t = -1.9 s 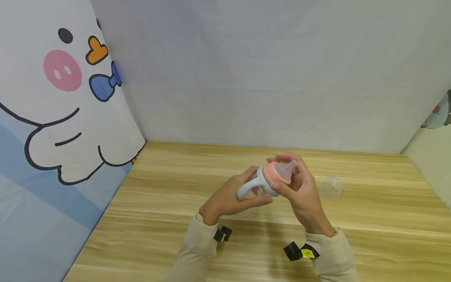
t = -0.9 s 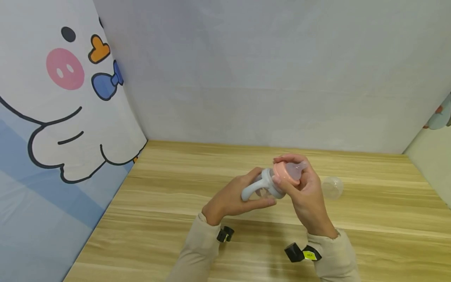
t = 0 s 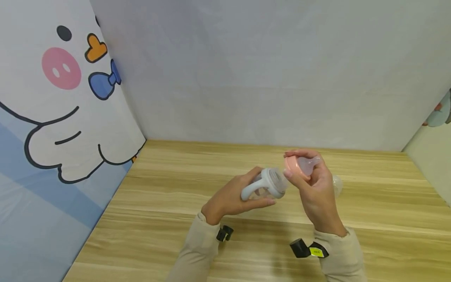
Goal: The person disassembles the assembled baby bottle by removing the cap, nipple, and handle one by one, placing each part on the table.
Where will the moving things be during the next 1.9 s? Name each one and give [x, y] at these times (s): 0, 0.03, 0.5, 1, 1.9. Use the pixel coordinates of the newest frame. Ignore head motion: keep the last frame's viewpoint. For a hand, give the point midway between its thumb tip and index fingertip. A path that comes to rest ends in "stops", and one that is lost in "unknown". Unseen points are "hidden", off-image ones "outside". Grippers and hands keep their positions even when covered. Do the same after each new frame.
pink collar with nipple and straw: [298, 168] [299, 168] [311, 163] [322, 162] [333, 161]
right hand: [282, 161] [283, 161] [296, 157] [307, 155] [317, 154]

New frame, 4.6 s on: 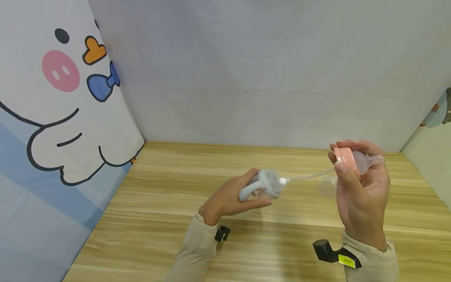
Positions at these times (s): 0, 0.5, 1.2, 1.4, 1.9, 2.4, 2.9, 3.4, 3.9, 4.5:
clear baby bottle body: [260, 189] [261, 185] [260, 185] [258, 184] stops
pink collar with nipple and straw: [350, 162] [350, 156] [355, 155] [350, 153] [351, 154] [338, 153] [331, 156] [317, 156] [314, 158] [314, 160]
left hand: [263, 187] [264, 183] [263, 182] [262, 182] [262, 180] stops
right hand: [333, 153] [333, 149] [338, 147] [335, 146] [336, 146] [324, 147] [319, 151] [307, 151] [304, 153] [303, 155]

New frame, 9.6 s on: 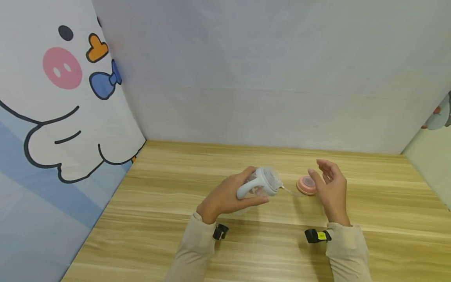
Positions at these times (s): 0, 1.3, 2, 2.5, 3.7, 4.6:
right hand: [306, 164] [301, 158] [291, 159] [282, 162] [263, 171] [258, 174]

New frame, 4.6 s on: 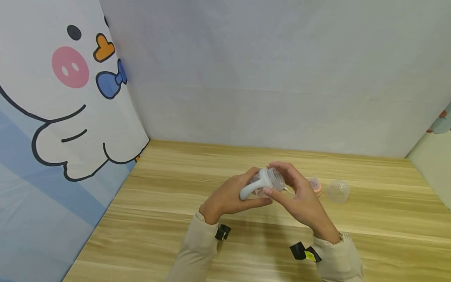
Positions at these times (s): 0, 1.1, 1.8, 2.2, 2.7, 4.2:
pale blue bottle handle ring: [264, 182] [267, 180] [273, 175] [277, 173] [285, 164] [293, 166]
right hand: [263, 174] [269, 170] [275, 166] [278, 165] [284, 157] [288, 162]

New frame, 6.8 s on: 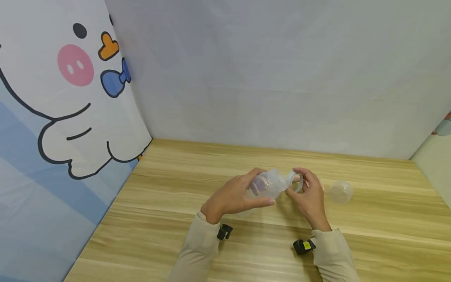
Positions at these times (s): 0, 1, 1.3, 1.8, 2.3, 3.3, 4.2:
clear baby bottle body: [266, 184] [267, 183] [267, 181] [266, 178] [262, 178] [244, 154] [252, 157]
pale blue bottle handle ring: [291, 182] [289, 187] [289, 187] [287, 187] stops
left hand: [266, 183] [266, 182] [266, 180] [264, 179] [261, 177] [243, 150] [252, 155]
right hand: [282, 177] [278, 183] [279, 183] [277, 183] [275, 184] [285, 171] [294, 167]

